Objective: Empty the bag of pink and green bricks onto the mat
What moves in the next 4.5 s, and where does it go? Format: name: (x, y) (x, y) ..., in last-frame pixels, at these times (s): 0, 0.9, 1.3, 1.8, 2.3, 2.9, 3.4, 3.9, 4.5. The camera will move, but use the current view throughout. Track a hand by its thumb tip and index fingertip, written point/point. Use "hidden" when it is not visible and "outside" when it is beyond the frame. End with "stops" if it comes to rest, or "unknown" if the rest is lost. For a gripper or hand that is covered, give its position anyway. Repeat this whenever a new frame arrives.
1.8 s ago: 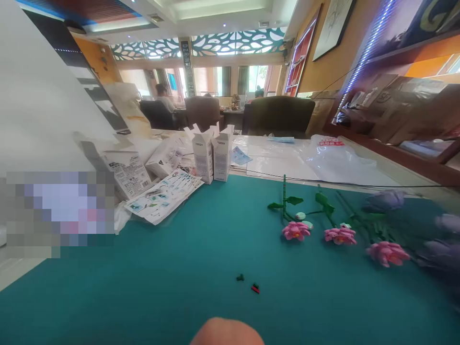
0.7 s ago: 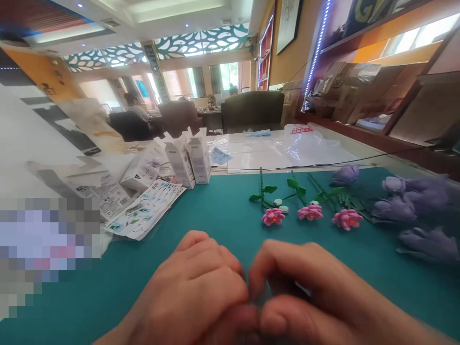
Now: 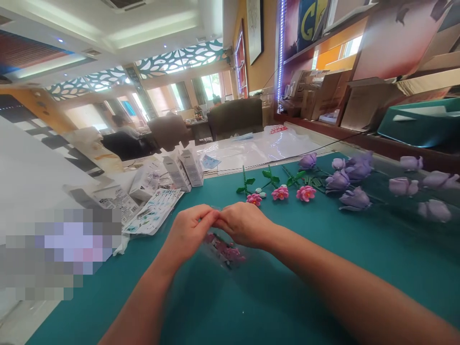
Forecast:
clear plastic bag: (224, 248) (218, 239) (217, 237) (213, 231) (210, 226) (211, 229) (221, 215) (212, 212) (219, 223)
pile of pink and green bricks: (226, 252) (218, 243) (217, 240) (216, 235) (213, 230) (213, 232) (223, 216) (213, 212) (220, 222)
left hand: (218, 212)/(218, 229) (217, 209)/(221, 218) (228, 202)/(231, 213) (216, 187)/(218, 197) (189, 180)/(193, 185) (164, 186)/(168, 188) (194, 197)/(196, 199) (200, 199)/(206, 208) (214, 219)/(210, 214)
right hand: (210, 222)/(224, 230) (214, 229)/(213, 231) (215, 218)/(220, 229) (216, 216)/(216, 230) (216, 217)/(206, 219) (216, 219)/(206, 221) (226, 207)/(217, 205) (225, 216)/(218, 207) (249, 225)/(223, 214)

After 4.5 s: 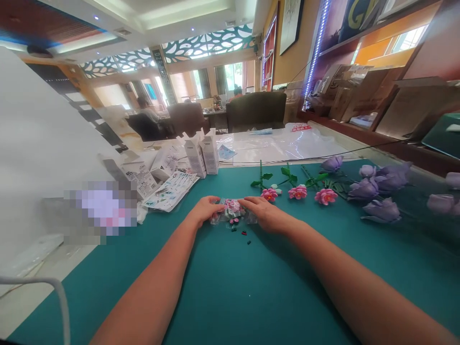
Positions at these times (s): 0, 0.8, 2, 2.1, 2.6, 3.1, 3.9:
clear plastic bag: (231, 211) (232, 213) (236, 203) (236, 202) (234, 198) (235, 194) (233, 187)
pile of pink and green bricks: (232, 210) (234, 217) (237, 226) stops
small white printed slip: hidden (230, 212) (230, 225) stops
left hand: (227, 206)/(223, 201) (224, 213)/(220, 205) (224, 205)/(221, 201) (224, 204)/(221, 200) (221, 202)/(218, 198) (219, 198)/(216, 194) (216, 198)/(212, 197)
right hand: (261, 217)/(237, 202) (253, 216)/(252, 200) (257, 201)/(256, 200) (257, 200)/(256, 200) (255, 196)/(255, 197) (255, 195)/(255, 195) (255, 189)/(258, 188)

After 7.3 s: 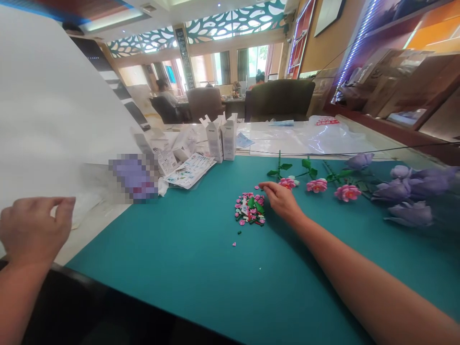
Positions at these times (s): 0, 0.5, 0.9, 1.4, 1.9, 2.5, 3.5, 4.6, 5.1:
pile of pink and green bricks: (250, 209) (249, 209) (247, 211) (255, 223) (260, 226) (262, 223) (254, 220) stops
small white printed slip: (245, 206) (245, 206) (245, 207) (254, 219) (256, 222) (253, 218) (238, 197) hidden (184, 158)
right hand: (264, 188)/(257, 187) (255, 189)/(249, 186) (244, 199)/(237, 200) (256, 211)/(245, 208) (260, 206)/(250, 206) (267, 199)/(257, 198) (268, 198)/(260, 201) stops

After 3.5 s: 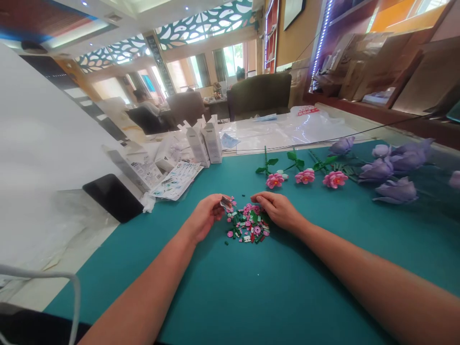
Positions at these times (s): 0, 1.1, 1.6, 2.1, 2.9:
small white printed slip: (226, 205) hidden (169, 170) hidden hidden
right hand: (259, 199)/(252, 203) (259, 199)/(254, 204) (259, 198)/(254, 203) (268, 204)/(264, 198) (262, 215)/(260, 208)

